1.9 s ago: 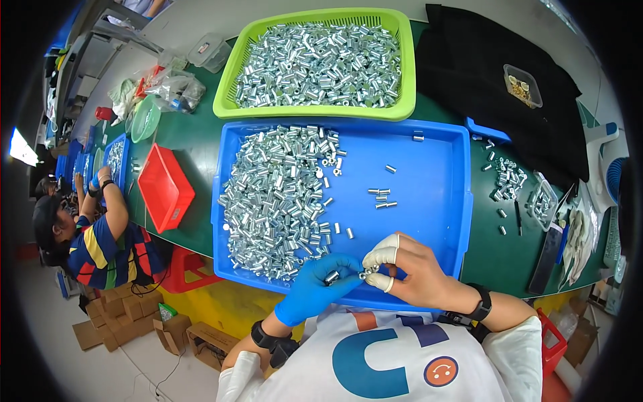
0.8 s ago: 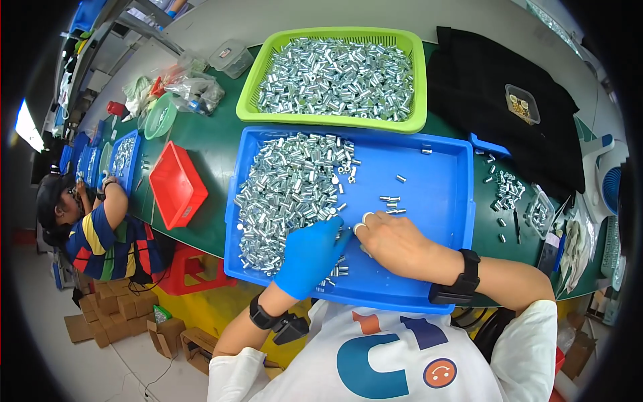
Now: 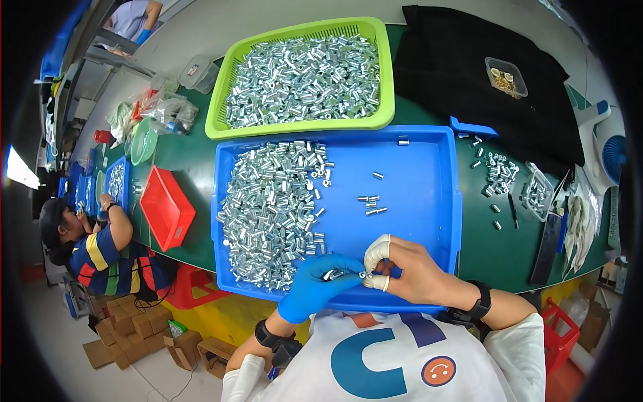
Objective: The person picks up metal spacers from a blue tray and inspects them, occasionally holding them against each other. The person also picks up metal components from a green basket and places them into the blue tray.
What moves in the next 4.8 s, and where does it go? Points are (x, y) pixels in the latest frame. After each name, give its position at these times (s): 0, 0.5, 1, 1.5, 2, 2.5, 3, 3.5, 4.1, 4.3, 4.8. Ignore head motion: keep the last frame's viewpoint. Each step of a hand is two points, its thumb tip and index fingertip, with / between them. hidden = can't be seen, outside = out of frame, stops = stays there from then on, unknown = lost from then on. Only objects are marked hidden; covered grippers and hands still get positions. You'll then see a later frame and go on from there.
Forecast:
handful of silver metal spacers: (334, 274) (343, 282) (345, 262) (348, 253) (352, 245) (355, 237) (344, 256) (348, 245) hidden hidden hidden
left hand: (357, 282)/(360, 270) (357, 283)/(359, 262) (356, 247)/(362, 253) (373, 230)/(369, 213) (367, 220)/(365, 202) (374, 232)/(373, 216) (366, 257)/(368, 241) (350, 219)/(362, 220) (356, 156)/(351, 143) (358, 198)/(358, 188) (347, 219)/(348, 202)
right hand: (367, 283)/(370, 268) (362, 294)/(359, 275) (378, 259)/(371, 238) (394, 223)/(395, 213) (397, 227)/(393, 218) (390, 235)/(391, 225) (380, 258)/(380, 245) (389, 219)/(387, 199) (414, 160)/(413, 156) (401, 166)/(401, 159) (384, 179)/(383, 172)

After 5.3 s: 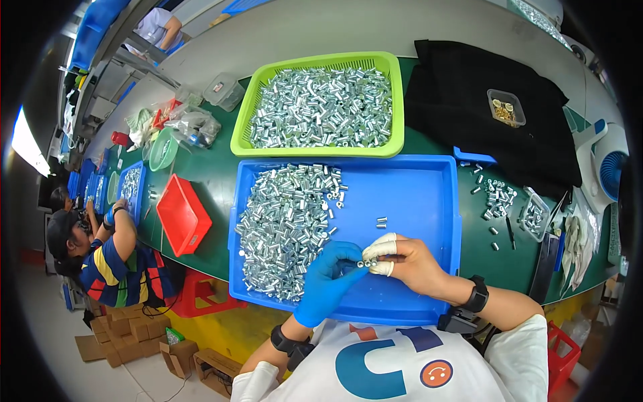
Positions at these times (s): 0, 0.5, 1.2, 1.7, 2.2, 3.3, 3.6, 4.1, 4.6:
handful of silver metal spacers: (366, 263) (357, 273) (360, 274) (363, 275) (345, 286) hidden hidden hidden hidden
large pile of silver metal spacers: (285, 227) (285, 227) (285, 227) (285, 227) (285, 227) (295, 209) (309, 204) (317, 206) (319, 202)
left hand: (362, 270)/(358, 253) (354, 256)/(361, 254) (341, 238)/(339, 229) (355, 279)/(357, 267) (354, 271)/(354, 267) (322, 227)/(317, 228) (339, 217)/(334, 209) (263, 230)/(274, 228) (278, 230)/(284, 227)
right hand: (372, 269)/(364, 258) (366, 280)/(357, 261) (391, 232)/(388, 228) (369, 281)/(365, 269) (358, 285)/(348, 268) (355, 240)/(331, 224) (393, 231)/(375, 208) (343, 276)/(315, 278) (411, 229)/(400, 222)

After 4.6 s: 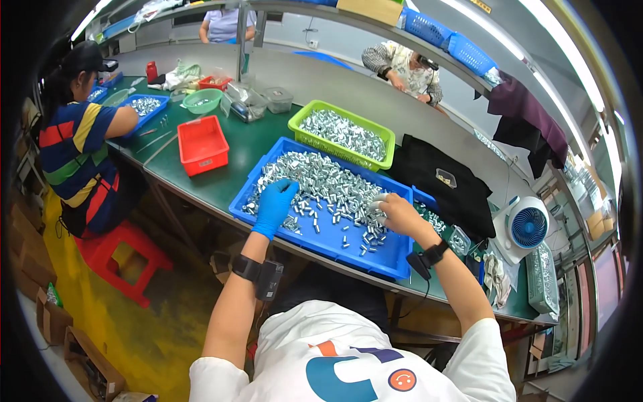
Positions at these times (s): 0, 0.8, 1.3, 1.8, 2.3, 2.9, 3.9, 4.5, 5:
large pile of silver metal spacers: (321, 187) (331, 195) stops
left hand: (295, 183)/(295, 188) (357, 254)/(357, 248) (362, 253)/(364, 248) (361, 259)/(363, 252) (359, 260)/(361, 253) (356, 235)/(355, 237) (358, 239)/(361, 240) (360, 247)/(363, 243) (360, 246)/(362, 245)
right hand: (380, 221)/(374, 215) (388, 244)/(388, 235) (375, 252)/(376, 244) (370, 255)/(371, 248) (371, 255)/(368, 245) (373, 266)/(372, 257) (374, 248)/(376, 238) (369, 253)/(373, 242) (367, 249)/(372, 238)

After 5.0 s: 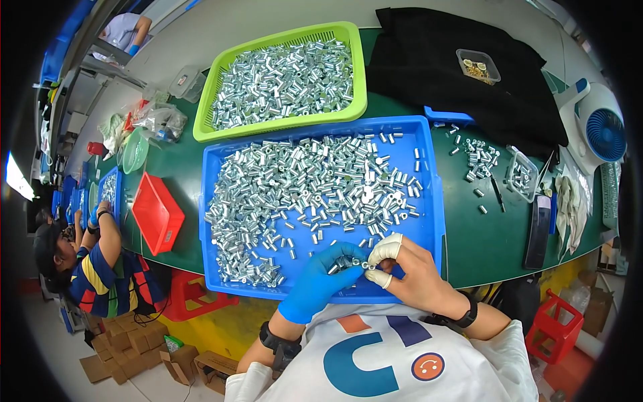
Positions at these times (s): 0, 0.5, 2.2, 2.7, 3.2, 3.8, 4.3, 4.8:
handful of silver metal spacers: (344, 264) (341, 248) (271, 90) hidden hidden hidden hidden hidden
handful of silver metal spacers: hidden hidden hidden hidden (342, 246) (367, 264) (350, 264) hidden
left hand: (359, 269)/(363, 260) (356, 242)/(354, 239) (283, 86)/(287, 94) (364, 251)/(362, 242) (348, 255)/(351, 236) (366, 268)/(367, 254) (350, 252)/(358, 247) (356, 241)/(366, 228)
right hand: (368, 276)/(370, 260) (384, 278)/(376, 270) (406, 231)/(405, 212) (404, 239)/(403, 234) (387, 247)/(386, 241) (377, 271)/(375, 255) (380, 262)/(376, 245) (391, 231)/(392, 229)

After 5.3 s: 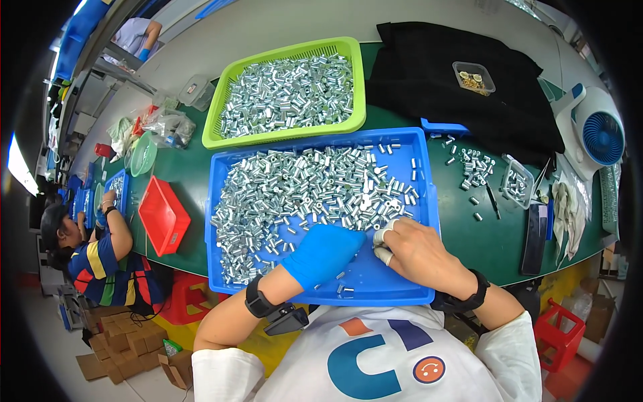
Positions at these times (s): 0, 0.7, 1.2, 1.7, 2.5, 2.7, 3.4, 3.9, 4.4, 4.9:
handful of silver metal spacers: hidden (336, 279) (295, 260) (308, 267) (328, 280) (323, 277) hidden hidden (304, 285) (310, 291)
left hand: (352, 253)/(355, 244) (350, 284)/(354, 273) (301, 240)/(306, 246) (311, 244)/(319, 236) (339, 285)/(343, 271) (335, 278)/(341, 266) (311, 261)/(304, 250) (311, 263)/(312, 253) (328, 288)/(325, 276) (330, 298)/(325, 278)
right hand: (385, 250)/(387, 244) (365, 285)/(366, 274) (361, 248)/(357, 238) (368, 257)/(365, 249) (349, 288)/(341, 268) (344, 286)/(333, 264) (339, 246)/(335, 239) (354, 256)/(357, 250) (346, 272)/(349, 263) (337, 294)/(335, 279)

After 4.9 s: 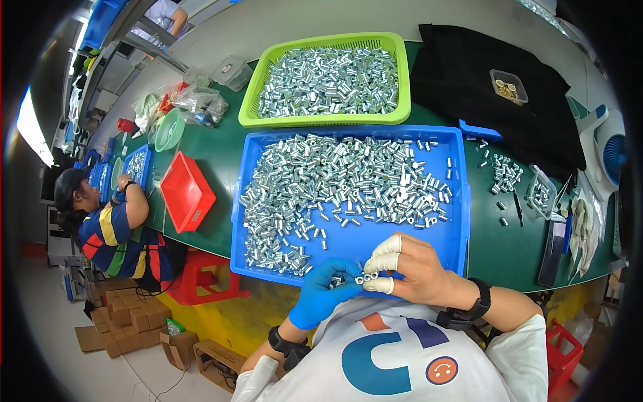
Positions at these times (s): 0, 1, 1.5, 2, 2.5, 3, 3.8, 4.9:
handful of silver metal spacers: (339, 280) (312, 265) (328, 275) (342, 283) (343, 282) (311, 263) (367, 263) (377, 274)
left hand: (357, 289)/(355, 268) (317, 232)/(329, 257) (348, 275)/(339, 268) (359, 278)/(359, 268) (352, 268)/(357, 254) (306, 237)/(317, 247) (387, 261)/(392, 261) (378, 244)/(391, 250)
right hand: (368, 284)/(369, 268) (381, 262)/(376, 256) (369, 271)/(367, 268) (372, 278)/(367, 264) (360, 281)/(352, 267) (380, 280)/(367, 275) (395, 271)/(389, 249) (394, 257)/(396, 246)

